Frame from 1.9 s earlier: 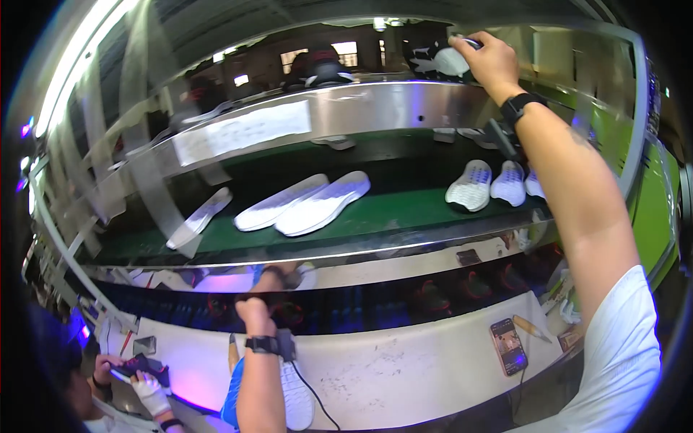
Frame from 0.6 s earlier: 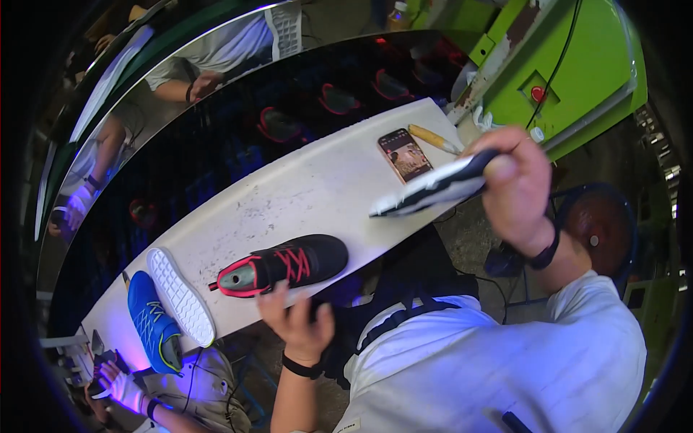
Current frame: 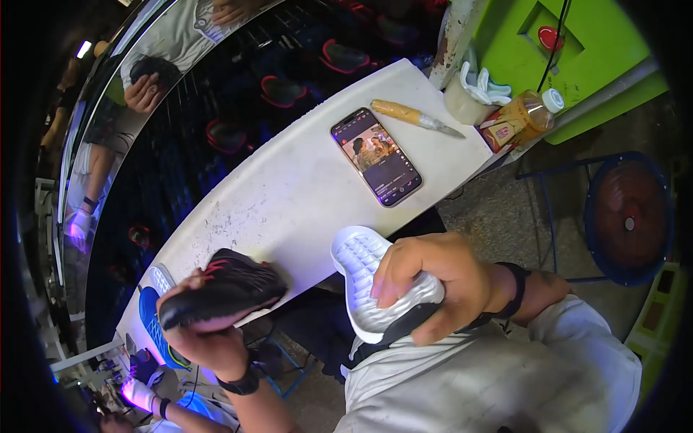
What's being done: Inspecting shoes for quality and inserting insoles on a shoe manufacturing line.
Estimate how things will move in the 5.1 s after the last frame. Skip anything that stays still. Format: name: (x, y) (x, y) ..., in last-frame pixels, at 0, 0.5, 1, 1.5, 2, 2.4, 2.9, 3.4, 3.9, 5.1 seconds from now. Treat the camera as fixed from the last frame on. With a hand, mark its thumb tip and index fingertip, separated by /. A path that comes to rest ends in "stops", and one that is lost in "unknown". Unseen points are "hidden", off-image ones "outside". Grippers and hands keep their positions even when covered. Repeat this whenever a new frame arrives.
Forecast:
black shoe upper with red laces: (222, 292) (281, 305) (288, 321) (301, 337) (296, 333) (313, 294) (327, 290) (286, 336) (293, 342) (281, 313)
white sole with black tread: (379, 284) (330, 355) (352, 343) (370, 369) (380, 366) (371, 325) (376, 325) (315, 364) (349, 392) (316, 374)
left hand: (160, 329)/(182, 286) (285, 363)/(264, 295) (330, 378)/(296, 368) (359, 383)/(321, 382) (364, 370)/(325, 382) (372, 325)/(335, 327) (376, 321)/(329, 324) (284, 420)/(254, 376) (354, 406)/(301, 379) (302, 378)/(254, 353)
right hand: (406, 352)/(403, 294) (327, 392)/(333, 348) (327, 390)/(346, 337) (354, 395)/(366, 356) (353, 393)/(314, 311) (370, 285)/(347, 293) (373, 365)/(339, 296) (329, 363)/(323, 325) (343, 385)/(340, 365) (323, 337)/(317, 313)

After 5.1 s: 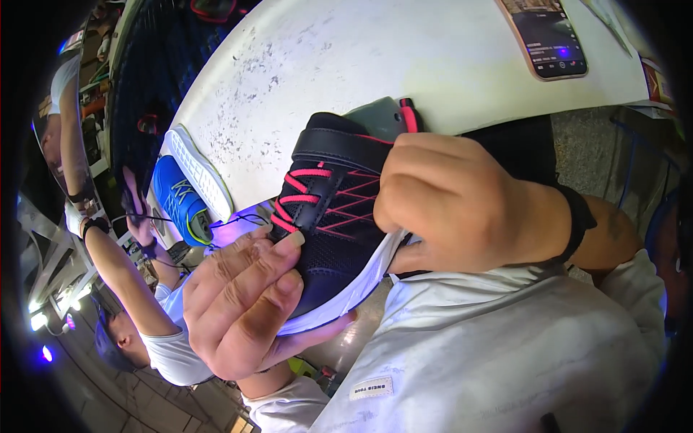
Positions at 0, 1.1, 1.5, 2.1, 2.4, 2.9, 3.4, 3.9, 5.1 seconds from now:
black shoe upper with red laces: (338, 211) (193, 169) (194, 183) (257, 145) (254, 158) (271, 107) (186, 194) (313, 224) (299, 170)
white sole with black tread: (363, 281) (209, 114) (206, 146) (252, 86) (258, 93) (336, 24) (207, 112) (350, 275) (326, 206)
left hand: (349, 311)/(281, 282) (285, 212)/(197, 120) (270, 217)/(200, 129) (267, 185)/(228, 120) (263, 196)/(223, 130) (358, 174)/(248, 69) (254, 315)/(198, 84) (367, 291)/(272, 239) (238, 189)/(241, 181)
right hand: (395, 249)/(403, 222) (203, 283)/(125, 57) (212, 263)/(136, 89) (213, 144)/(168, 63) (253, 152)/(172, 15) (286, 124)/outside (122, 290)/(105, 67) (383, 226)/(316, 155) (381, 197)/(335, 99)

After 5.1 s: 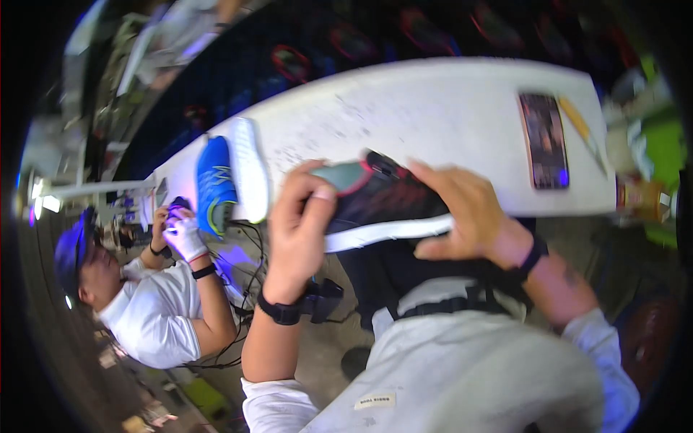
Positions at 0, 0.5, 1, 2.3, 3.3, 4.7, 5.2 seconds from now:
black shoe upper with red laces: hidden (287, 61) (263, 70) (377, 168) (456, 239) (492, 234) (517, 245)
white sole with black tread: hidden (145, 48) hidden (464, 241) (456, 277) (507, 299) (505, 291)
left hand: (330, 192)/(330, 189) (297, 59)/(280, 73) (276, 65)/(270, 64) (417, 217)/(410, 173) (457, 324)/(419, 294) (511, 300)/(475, 277) (511, 298)/(515, 194)

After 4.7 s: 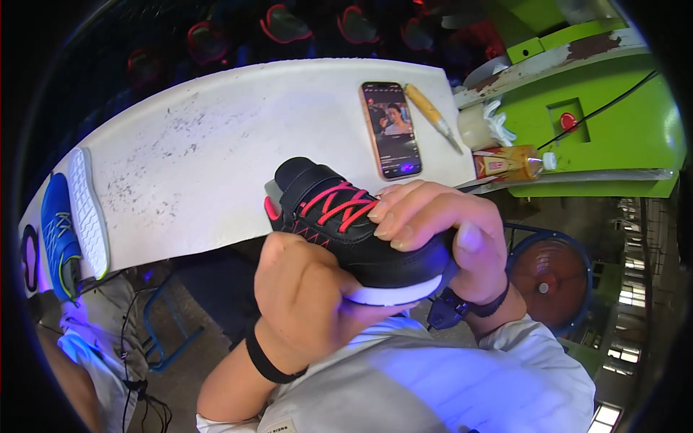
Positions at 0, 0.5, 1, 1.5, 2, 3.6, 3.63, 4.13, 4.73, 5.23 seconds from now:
black shoe upper with red laces: (352, 229) (386, 233) (259, 279) (284, 268) (265, 261) (224, 232) (226, 230) (255, 163) (153, 235) (180, 200)
white sole with black tread: (390, 293) (396, 286) (284, 334) (309, 360) (278, 331) (232, 280) (235, 272) (317, 150) (215, 170) (215, 160)
left hand: (394, 293)/(346, 283) (393, 291)/(370, 180) (286, 409)/(197, 339) (332, 400)/(241, 356) (310, 353)/(236, 301) (214, 280)/(185, 247) (210, 276)/(189, 246) (285, 228)/(222, 134) (172, 276)/(138, 206) (231, 235)/(178, 168)
right hand: (472, 232)/(395, 241) (492, 292)/(390, 227) (300, 325)/(311, 283) (312, 365)/(330, 325) (297, 336)/(308, 302) (248, 291)/(247, 254) (249, 292)/(249, 251) (375, 142)/(274, 29) (189, 226)/(170, 134) (226, 218)/(174, 78)

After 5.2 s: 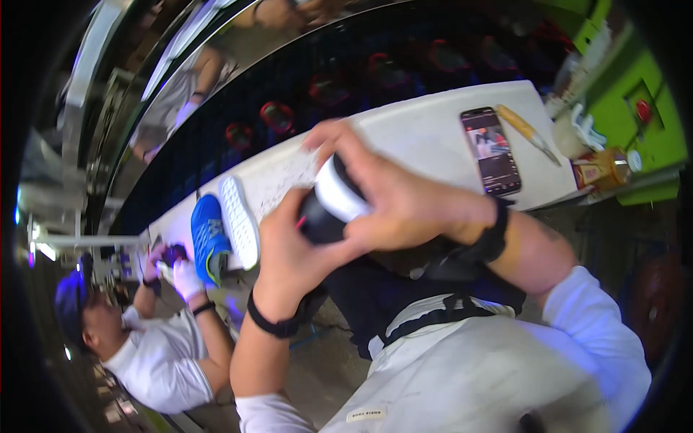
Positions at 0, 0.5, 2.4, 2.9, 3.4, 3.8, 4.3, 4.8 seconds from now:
black shoe upper with red laces: (323, 216) (361, 195) hidden hidden hidden hidden hidden hidden
white sole with black tread: (344, 193) (394, 181) hidden hidden hidden hidden hidden hidden
black shoe upper with red laces: hidden hidden (264, 123) (250, 139) (331, 203) (340, 177) (397, 232) (415, 255)
white sole with black tread: hidden hidden hidden hidden hidden (456, 249) (433, 283) (438, 309)
left hand: (358, 240)/(320, 196) (407, 228)/(340, 168) (284, 111)/(259, 129) (248, 130)/(241, 121) (288, 191)/(285, 174) (371, 224)/(363, 186) (400, 257)/(364, 218) (429, 327)/(390, 309)
right hand: (351, 227)/(308, 149) (399, 152)/(341, 109) unknown

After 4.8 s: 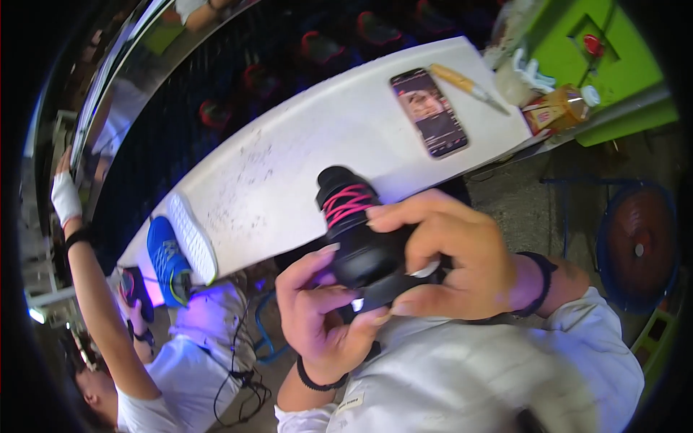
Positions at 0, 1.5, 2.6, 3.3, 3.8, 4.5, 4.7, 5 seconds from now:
black shoe upper with red laces: (360, 233) (415, 190) (323, 206) (340, 263) (326, 256) (320, 247) (312, 243) (292, 249)
white sole with black tread: (395, 287) (439, 224) (351, 286) (374, 310) (353, 288) (341, 284) (333, 280) (300, 282)
left hand: (391, 309)/(345, 296) (424, 244)/(401, 231) (370, 303)/(299, 251) (390, 351)/(316, 306) (366, 316)/(309, 286) (339, 304)/(298, 277) (329, 303)/(285, 281) (304, 312)/(251, 246)
right hand: (396, 314)/(423, 267) (478, 187)/(444, 178) (411, 358)/(319, 270) (387, 322)/(392, 290) (366, 274)/(369, 240) (360, 268)/(365, 248) (353, 266)/(356, 241) (326, 280)/(323, 253)

